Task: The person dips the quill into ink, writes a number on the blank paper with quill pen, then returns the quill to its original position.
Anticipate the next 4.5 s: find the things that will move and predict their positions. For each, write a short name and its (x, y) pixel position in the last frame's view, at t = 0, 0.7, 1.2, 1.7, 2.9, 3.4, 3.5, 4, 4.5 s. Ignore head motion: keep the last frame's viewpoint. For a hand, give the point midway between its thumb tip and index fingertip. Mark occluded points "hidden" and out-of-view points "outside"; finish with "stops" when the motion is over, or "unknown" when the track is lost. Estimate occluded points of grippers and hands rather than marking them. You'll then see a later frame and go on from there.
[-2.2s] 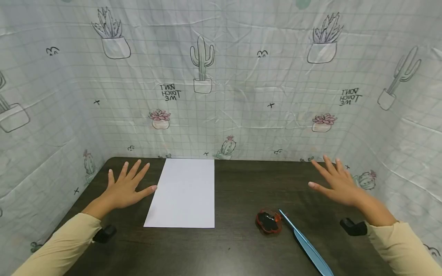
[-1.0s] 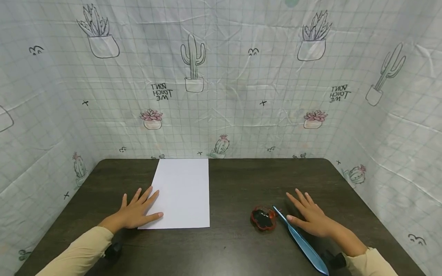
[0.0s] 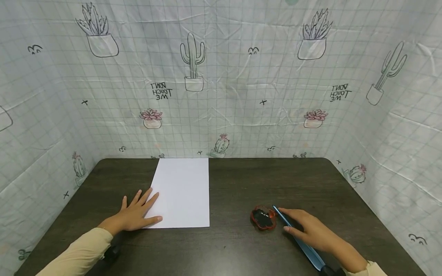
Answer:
blue feather quill pen: (302, 244) (300, 241) (297, 239) (293, 236) (299, 216) (314, 204) (314, 203) (309, 202) (302, 199)
right hand: (287, 217) (286, 215) (283, 214) (286, 205) (288, 196) (288, 196) (288, 196) (282, 201) (278, 207)

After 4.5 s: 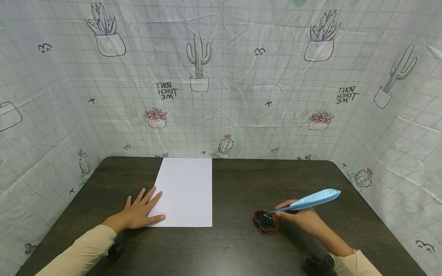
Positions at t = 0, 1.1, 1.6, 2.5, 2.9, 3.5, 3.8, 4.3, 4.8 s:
blue feather quill pen: (306, 202) (291, 201) (290, 202) (293, 203) (292, 207) (293, 204) (294, 204) (283, 194) (248, 182)
right hand: (282, 209) (276, 215) (274, 216) (276, 217) (276, 219) (276, 219) (277, 217) (264, 202) (232, 185)

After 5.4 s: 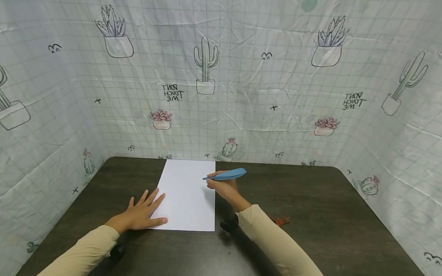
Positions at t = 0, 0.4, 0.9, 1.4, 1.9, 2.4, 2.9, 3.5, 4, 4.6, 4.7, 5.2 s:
blue feather quill pen: (225, 176) (218, 174) (213, 174) (211, 175) (211, 176) (210, 177) (207, 179) (205, 181) (205, 185) (207, 188) (207, 188) (213, 188)
right hand: (215, 178) (210, 177) (206, 177) (206, 177) (206, 178) (205, 179) (201, 181) (198, 186) (197, 191) (200, 196) (201, 196) (208, 196)

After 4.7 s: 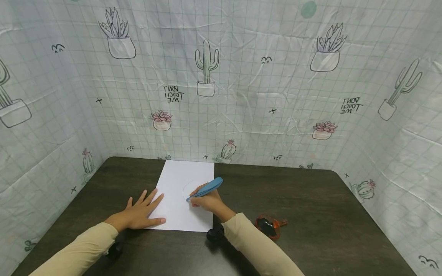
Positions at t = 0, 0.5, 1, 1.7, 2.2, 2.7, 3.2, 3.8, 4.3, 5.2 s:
blue feather quill pen: (206, 189) (212, 189) (213, 186) (209, 185) (204, 187) (201, 189) (200, 190) (203, 186) (220, 172) (280, 177)
right hand: (199, 197) (206, 197) (210, 190) (205, 188) (200, 190) (196, 193) (195, 194) (196, 189) (209, 174) (261, 173)

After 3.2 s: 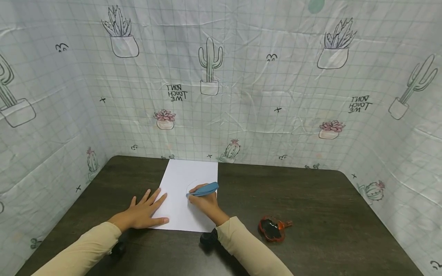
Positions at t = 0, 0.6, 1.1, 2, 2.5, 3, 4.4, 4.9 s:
blue feather quill pen: (203, 190) (207, 186) (223, 172) (285, 178) (310, 197) (318, 207) (282, 220) (287, 226)
right hand: (198, 194) (200, 189) (212, 174) (265, 174) (288, 189) (294, 200) (302, 199) (303, 202)

